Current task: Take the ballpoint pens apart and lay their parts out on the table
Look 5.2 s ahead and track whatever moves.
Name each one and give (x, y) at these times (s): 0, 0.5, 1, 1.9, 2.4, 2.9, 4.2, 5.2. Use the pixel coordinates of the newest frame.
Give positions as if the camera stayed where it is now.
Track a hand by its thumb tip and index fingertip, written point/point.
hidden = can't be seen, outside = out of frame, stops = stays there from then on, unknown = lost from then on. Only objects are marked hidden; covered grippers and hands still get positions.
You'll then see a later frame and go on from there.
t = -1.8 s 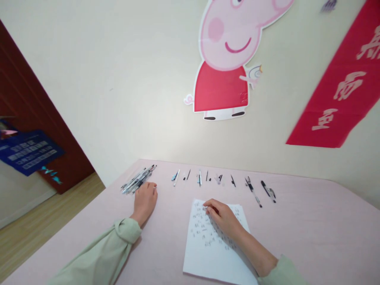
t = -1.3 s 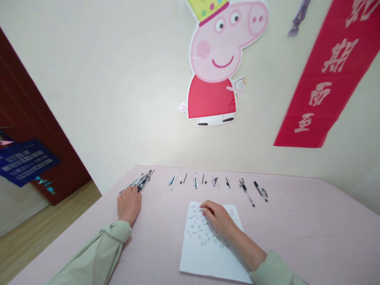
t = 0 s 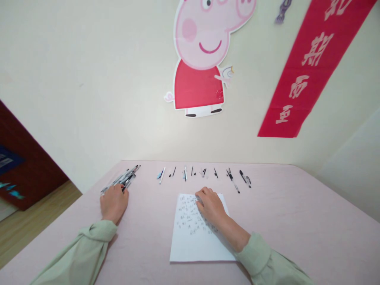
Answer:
clear pen with black grip: (127, 183) (127, 185) (200, 189) (206, 189) (211, 185) (206, 184) (196, 188) (197, 192)
pen cap with black clip: hidden hidden hidden (197, 195) (191, 192) (189, 189) hidden hidden
white paper with handwriting: (202, 226) (199, 239) stops
left hand: (125, 189)/(123, 188) (124, 189)/(123, 186) (190, 192)/(194, 190) (197, 197)/(202, 197) (196, 193)/(197, 191) (193, 190)/(195, 187) (186, 180)/(190, 180) (188, 183)/(193, 183)
right hand: (199, 202)/(196, 199) (196, 208)/(194, 203) (198, 189)/(194, 191) (201, 185)/(199, 192) (211, 179)/(205, 184) (207, 182)/(203, 183) (197, 189)/(198, 193) (196, 191)/(196, 196)

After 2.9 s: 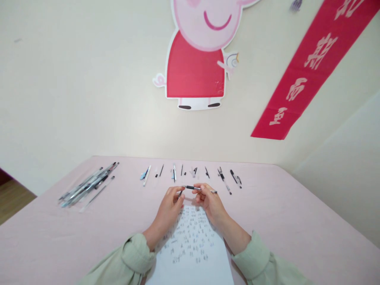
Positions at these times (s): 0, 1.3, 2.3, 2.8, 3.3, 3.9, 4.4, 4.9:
clear pen with black grip: (199, 188) (189, 194) (189, 198) (190, 196) (190, 197) (191, 197) (196, 190) (191, 194)
black ink refill: hidden hidden hidden (181, 189) (181, 190) (174, 188) (178, 196) (193, 197)
left hand: (184, 195)/(186, 190) (178, 184)/(182, 184) (180, 188)/(184, 186) (174, 184)/(177, 185) (183, 192)/(184, 188) (162, 178)/(162, 180) (174, 179)/(172, 184) (183, 184)/(182, 187)
right hand: (202, 186)/(196, 187) (190, 195)/(190, 199) (189, 197)/(188, 202) (191, 197)/(191, 201) (191, 200)/(190, 201) (193, 199)/(193, 201) (197, 193)/(196, 189) (191, 197)/(191, 199)

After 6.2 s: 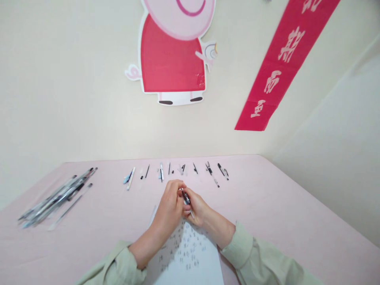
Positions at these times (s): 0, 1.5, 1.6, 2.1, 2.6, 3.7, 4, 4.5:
clear pen with black grip: (186, 199) (179, 191) (180, 191) (226, 177) (239, 189) (243, 193) stops
black ink refill: hidden (184, 189) (185, 189) (230, 177) hidden hidden hidden hidden
left hand: (178, 198)/(186, 188) (177, 197)/(177, 199) (175, 196)/(177, 198) (176, 195)/(176, 203) (179, 197)/(177, 206) stops
right hand: (181, 186)/(179, 194) (176, 191)/(179, 196) (176, 193)/(179, 196) (226, 181)/(226, 182) (238, 191)/(241, 189) (240, 193)/(245, 191) (242, 194)/(243, 192) (243, 196)/(244, 193)

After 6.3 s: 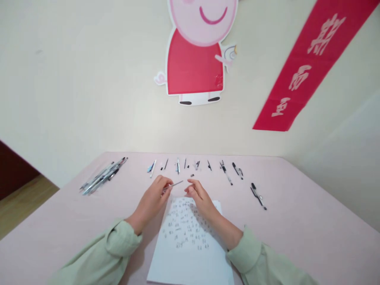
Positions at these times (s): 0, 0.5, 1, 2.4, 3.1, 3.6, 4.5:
clear slim pen barrel: (175, 185) (193, 185) (195, 190) (187, 185) (185, 202) (183, 218) (190, 215)
small black pen end plug: (192, 176) (212, 180) (207, 182) hidden hidden hidden (186, 235)
left hand: (169, 188)/(171, 187) (183, 191)/(184, 191) (187, 196)/(193, 192) (180, 181)/(178, 180) (195, 195)/(196, 203) (195, 191)/(191, 207) (195, 192)/(195, 207)
right hand: (190, 188)/(187, 183) (205, 176)/(199, 182) (195, 183)/(190, 190) (195, 185)/(191, 185) (191, 184)/(184, 190) (194, 183)/(185, 195) (198, 178)/(190, 192)

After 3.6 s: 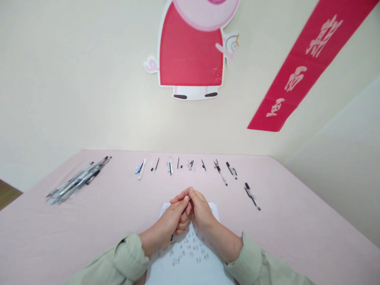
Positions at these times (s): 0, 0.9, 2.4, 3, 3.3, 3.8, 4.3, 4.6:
clear slim pen barrel: (177, 225) (185, 221) (167, 184) stops
small black pen end plug: hidden (180, 244) (187, 187) stops
left hand: (191, 196)/(186, 213) (191, 197)/(190, 213) (169, 179)/(170, 182) stops
right hand: (190, 187)/(180, 200) (194, 181)/(185, 196) (190, 185)/(187, 193) (189, 185)/(190, 192) (188, 188)/(191, 190) (189, 188)/(192, 190) (189, 188)/(192, 191) (189, 185)/(190, 194)

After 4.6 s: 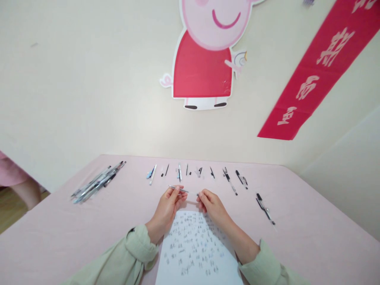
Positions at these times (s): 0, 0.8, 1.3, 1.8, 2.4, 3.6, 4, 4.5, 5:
clear slim pen barrel: (178, 189) (178, 189) (178, 189) (178, 189) (178, 189) (179, 189) (184, 194) (173, 188) (183, 196)
thin black ink refill: hidden hidden hidden hidden hidden hidden (191, 198) (203, 184) (184, 190)
small black pen end plug: (198, 195) (198, 194) (199, 193) (199, 193) (200, 194) hidden (213, 194) stops
left hand: (180, 186)/(182, 189) (180, 186)/(182, 189) (180, 185)/(181, 189) (180, 186)/(181, 190) (180, 186)/(181, 189) (181, 186)/(183, 188) (189, 194)/(190, 192) (174, 184)/(178, 187) (189, 192)/(188, 198)
right hand: (198, 192)/(199, 201) (197, 196)/(199, 199) (199, 196)/(201, 199) (199, 196)/(201, 199) (198, 197)/(199, 196) (201, 198)/(198, 197) (198, 203)/(194, 204) (217, 193)/(213, 193) (194, 205)/(190, 207)

